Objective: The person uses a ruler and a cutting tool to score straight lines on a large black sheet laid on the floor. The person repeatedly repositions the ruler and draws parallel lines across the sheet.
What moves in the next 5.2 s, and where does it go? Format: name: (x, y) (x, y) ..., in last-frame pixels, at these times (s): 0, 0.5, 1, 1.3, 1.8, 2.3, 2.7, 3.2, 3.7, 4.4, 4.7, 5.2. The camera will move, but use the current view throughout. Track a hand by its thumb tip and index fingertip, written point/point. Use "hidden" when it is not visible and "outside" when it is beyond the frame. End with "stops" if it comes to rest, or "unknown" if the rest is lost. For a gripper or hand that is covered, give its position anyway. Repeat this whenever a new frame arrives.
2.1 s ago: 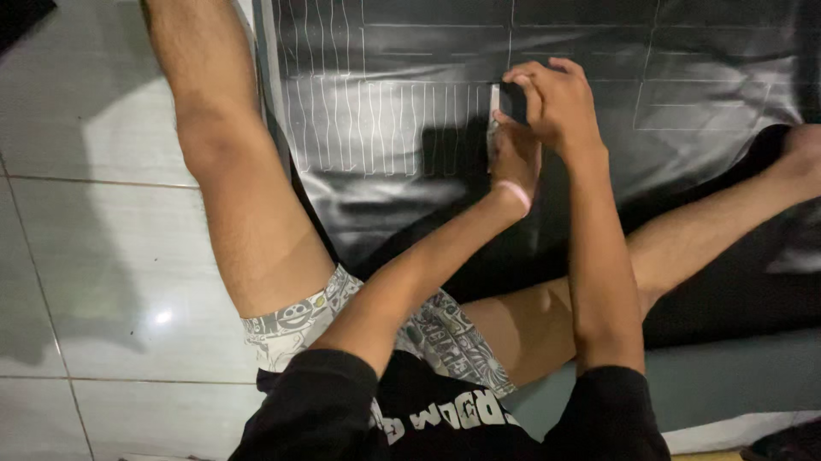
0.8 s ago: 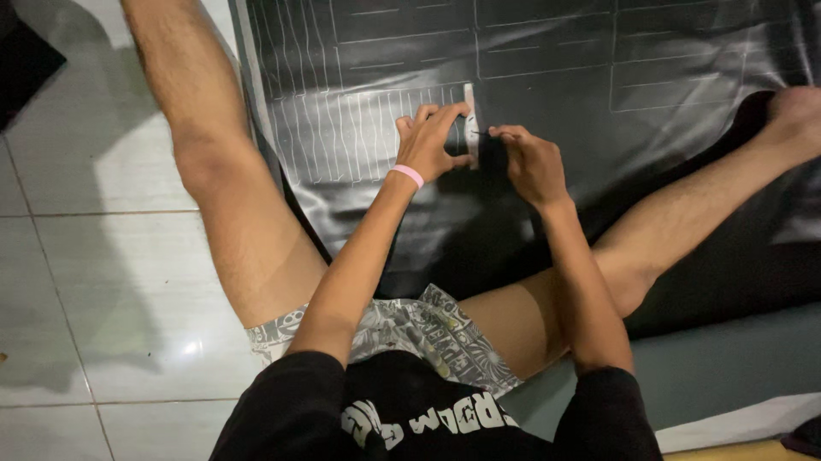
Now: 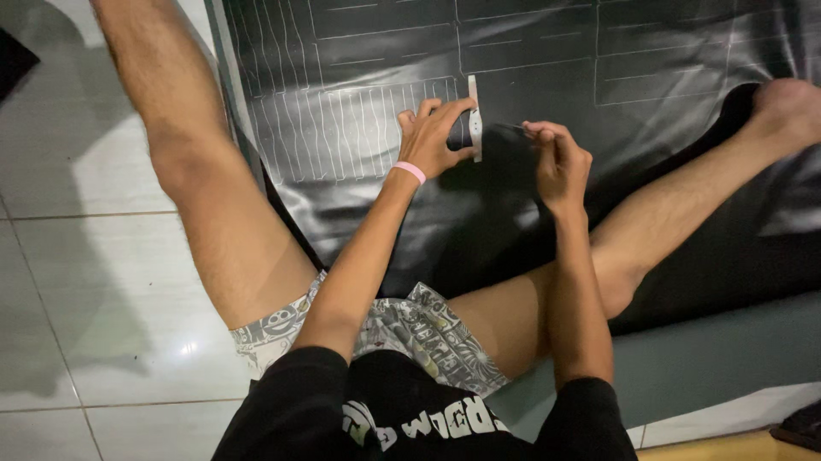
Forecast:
small white ruler template: (475, 119) (477, 118) (478, 110) (483, 119) (483, 120) (480, 118) (481, 119) (482, 118) (489, 121) (491, 110) (487, 118) (471, 153)
thin pen-like scoring tool: (514, 127) (511, 129) (520, 96) (507, 89) (487, 78) (497, 172) (507, 155) (496, 126) hidden hidden hidden hidden
left hand: (475, 158)/(474, 105) (474, 156)/(473, 104) (497, 128)/(494, 122) (537, 149)/(514, 118) (504, 143)/(507, 117) (480, 156)/(477, 110) (479, 157)/(478, 108) (478, 161)/(477, 107) (479, 151)/(476, 134) (273, 344)/(254, 332) (286, 341)/(265, 322) (270, 354)/(239, 336)
right hand: (541, 127)/(533, 123) (540, 130)/(531, 126) (531, 101)/(522, 100) (490, 160)/(485, 152) (507, 72)/(493, 77) (518, 183)/(503, 170) (530, 168)/(513, 155) (516, 125)/(505, 123) (523, 134)/(525, 122) (476, 156)/(495, 128) (467, 164)/(488, 134) (452, 192)/(476, 167)

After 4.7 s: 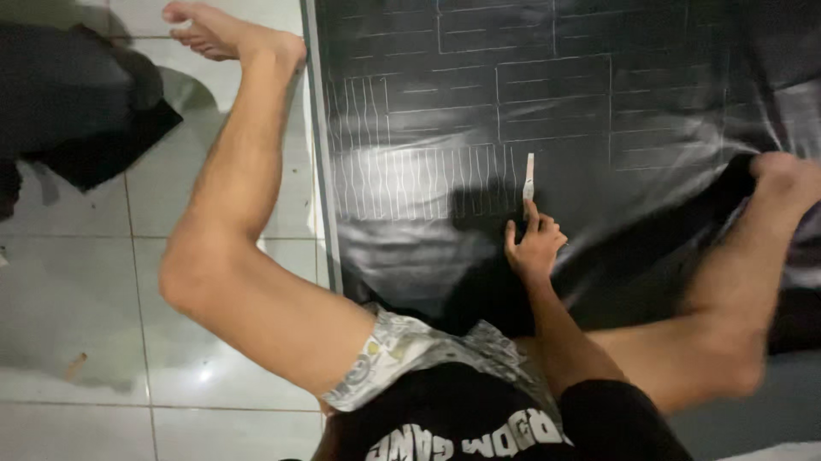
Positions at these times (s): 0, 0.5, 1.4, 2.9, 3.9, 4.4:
small white ruler template: (529, 187) (514, 215) (492, 205) (492, 197) (497, 192) (499, 196)
left hand: (338, 383)/(319, 363) (323, 394)/(296, 376) (483, 226)/(478, 184) (488, 236)/(487, 185) (505, 221)/(517, 188) (492, 221)/(496, 188)
right hand: (511, 224)/(530, 200) (497, 248)/(519, 227) (494, 248)/(501, 206) (495, 240)/(506, 202) (513, 203)/(504, 195) (526, 197)/(516, 187)

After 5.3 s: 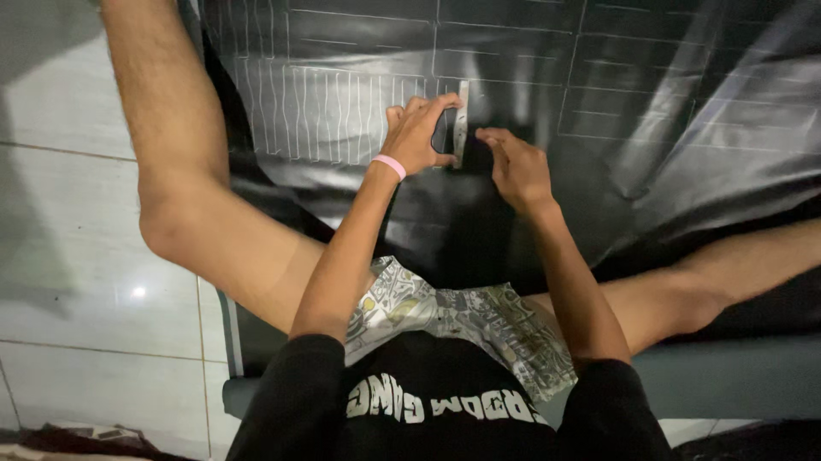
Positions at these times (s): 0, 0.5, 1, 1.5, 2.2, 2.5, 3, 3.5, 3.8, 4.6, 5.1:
small white ruler template: (460, 124) (469, 127) (468, 125) (469, 126) (469, 124) (470, 125) (475, 121) (472, 126) (470, 126) (481, 127) (483, 126)
thin pen-like scoring tool: (476, 134) (496, 148) (494, 160) (495, 161) (494, 132) (493, 118) (492, 94) (478, 172) (485, 136) (508, 157) (512, 156)
left hand: (454, 170)/(458, 108) (464, 173)/(472, 111) (463, 169)/(468, 107) (463, 170)/(470, 108) (511, 151)/(505, 120) (516, 156)/(510, 120) (467, 154)/(472, 123) (464, 166)/(471, 114) (464, 168)/(469, 112) (475, 168)/(483, 116) (475, 170)/(486, 116)
right hand: (490, 138)/(482, 132) (518, 152)/(510, 148) (518, 165)/(510, 161) (518, 163)/(510, 160) (482, 153)/(474, 149) (476, 169)/(474, 158) (508, 99)/(502, 97) (492, 180)/(487, 175) (501, 144)/(494, 138) (538, 158)/(524, 154) (542, 158)/(530, 156)

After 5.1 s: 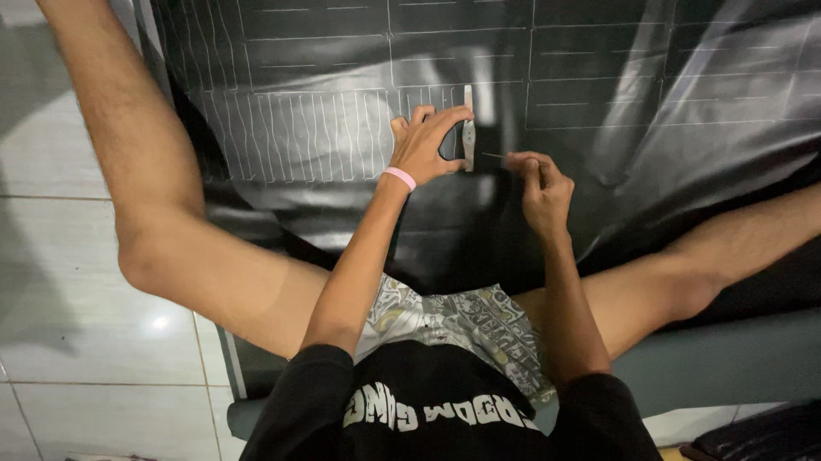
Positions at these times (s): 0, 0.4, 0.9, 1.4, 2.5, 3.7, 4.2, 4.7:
small white ruler template: (468, 129) (468, 128) (468, 129) (473, 128) (473, 130) (485, 130) stops
thin pen-like scoring tool: (499, 156) (500, 155) (499, 155) hidden hidden (523, 142) (533, 159) (532, 159)
left hand: (464, 173)/(470, 119) (465, 172)/(471, 118) (465, 172)/(472, 118) (498, 154)/(497, 133) (467, 168)/(470, 115) (482, 174)/(485, 120) stops
right hand: (529, 157)/(517, 155) (528, 156)/(516, 155) (527, 156)/(516, 155) (488, 151)/(485, 147) (505, 167)/(491, 158) (546, 150)/(533, 146) (561, 163)/(548, 160) (562, 162)/(549, 159)

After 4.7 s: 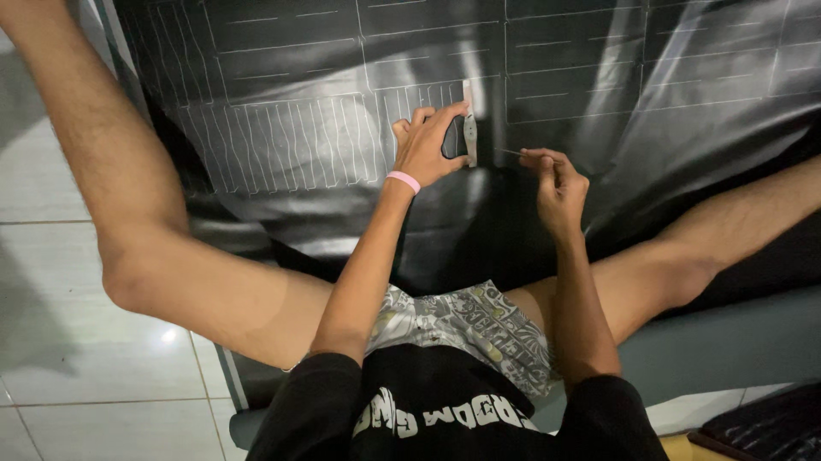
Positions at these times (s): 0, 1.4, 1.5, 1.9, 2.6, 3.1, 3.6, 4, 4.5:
thin pen-like scoring tool: (514, 152) (524, 132) (525, 106) (510, 97) (483, 82) (484, 168) (490, 138) (506, 128) (534, 149)
left hand: (468, 168)/(467, 110) (467, 155)/(469, 118) (485, 124)/(482, 120) (504, 143)/(502, 114) (496, 148)/(495, 107) (470, 163)/(468, 121) (472, 166)/(471, 116) (476, 168)/(476, 117) (484, 166)/(485, 113)
right hand: (544, 154)/(531, 152) (549, 133)/(535, 129) (542, 115)/(530, 112) (478, 170)/(475, 161) (503, 84)/(494, 85) (505, 185)/(494, 178) (509, 153)/(498, 144) (526, 135)/(515, 131) (565, 156)/(553, 151)

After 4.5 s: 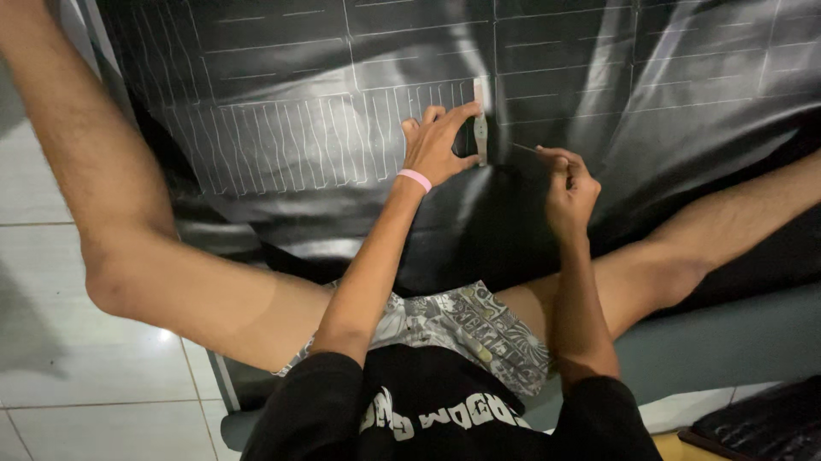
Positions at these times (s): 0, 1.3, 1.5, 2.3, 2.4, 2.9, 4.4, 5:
small white ruler template: (480, 122) (476, 120) (477, 119) (488, 122) (486, 124) (491, 123) (308, 291) (372, 183)
thin pen-like scoring tool: (529, 149) hidden hidden hidden (499, 154) (509, 151) hidden hidden
left hand: (479, 166)/(480, 112) (541, 141)/(510, 113) (544, 139)/(533, 121) (481, 148)/(481, 124) (479, 154)/(477, 129) (485, 157)/(484, 110) (280, 370)/(251, 358) (280, 364)/(266, 350)
right hand: (559, 155)/(548, 150) (490, 158)/(486, 152) (492, 161)/(485, 159) (519, 130)/(505, 120) (516, 163)/(504, 154) (529, 160)/(519, 155) (512, 253)/(549, 205) (362, 210)/(385, 171)

